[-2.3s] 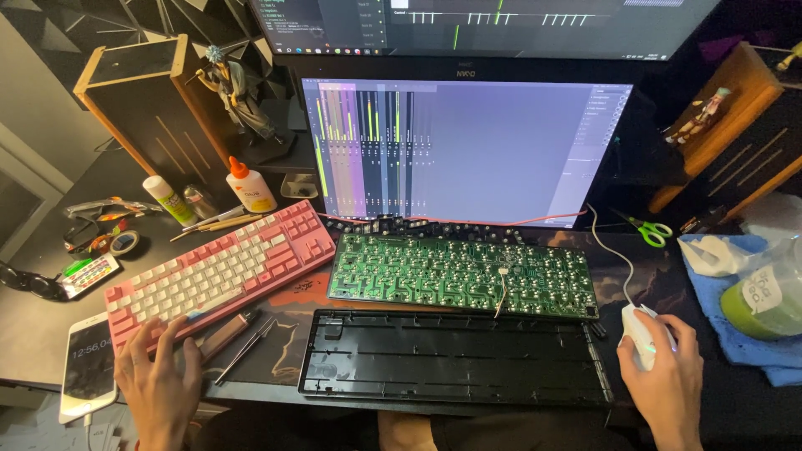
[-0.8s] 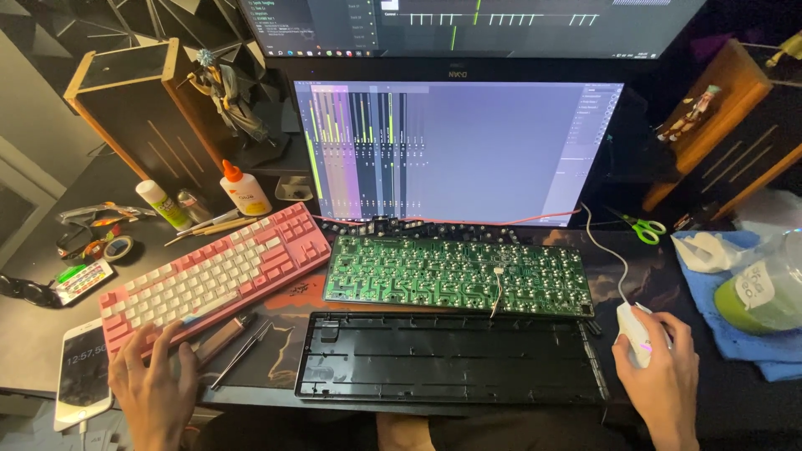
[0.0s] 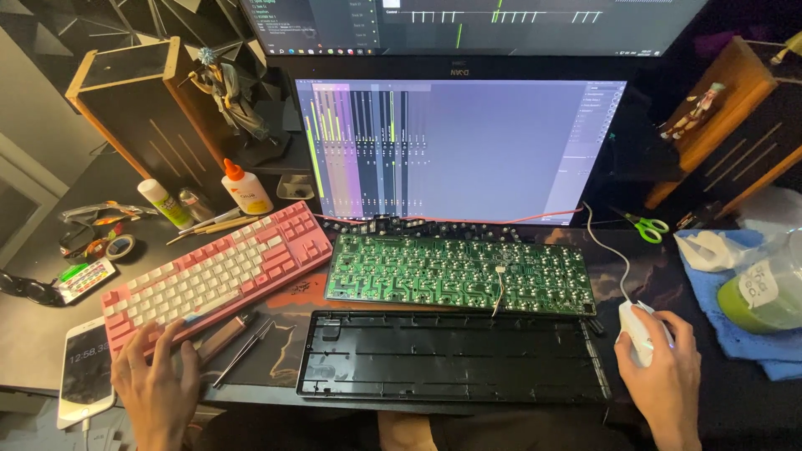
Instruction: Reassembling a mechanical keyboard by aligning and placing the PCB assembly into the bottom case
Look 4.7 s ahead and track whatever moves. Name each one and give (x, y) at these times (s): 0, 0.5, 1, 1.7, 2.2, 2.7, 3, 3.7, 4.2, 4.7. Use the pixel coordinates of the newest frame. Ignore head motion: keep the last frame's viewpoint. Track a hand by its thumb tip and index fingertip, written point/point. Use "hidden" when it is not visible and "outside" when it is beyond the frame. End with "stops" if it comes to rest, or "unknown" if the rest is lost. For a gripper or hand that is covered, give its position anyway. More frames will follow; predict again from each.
right hand: (626, 343)/(635, 313) (628, 343)/(655, 321) (627, 345)/(642, 310) (628, 342)/(638, 312) (629, 344)/(643, 310) (629, 343)/(646, 313) (628, 343)/(644, 310) (625, 341)/(636, 312) (623, 343)/(636, 309) (629, 343)/(662, 322)

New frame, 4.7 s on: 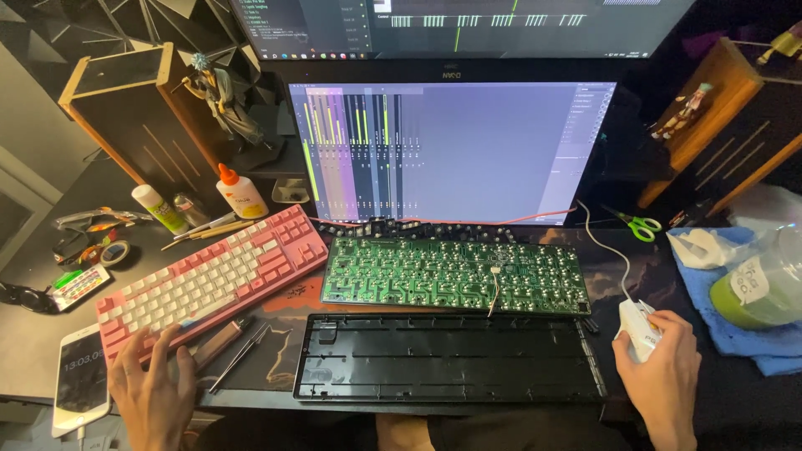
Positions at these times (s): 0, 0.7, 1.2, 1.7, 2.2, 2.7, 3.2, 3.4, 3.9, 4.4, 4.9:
right hand: (624, 341)/(656, 319) (621, 341)/(639, 308) (623, 342)/(652, 318) (622, 341)/(632, 311) (622, 342)/(641, 305) (623, 342)/(648, 313) (624, 342)/(653, 318) (624, 342)/(654, 319) (622, 341)/(644, 311) stops

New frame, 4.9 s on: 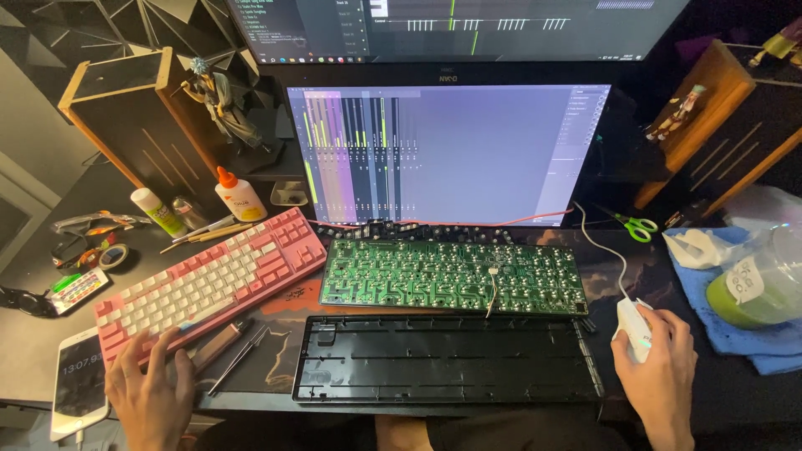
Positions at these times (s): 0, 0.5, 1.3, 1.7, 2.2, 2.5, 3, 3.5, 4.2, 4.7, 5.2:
right hand: (622, 342)/(640, 310) (614, 343)/(624, 310) stops

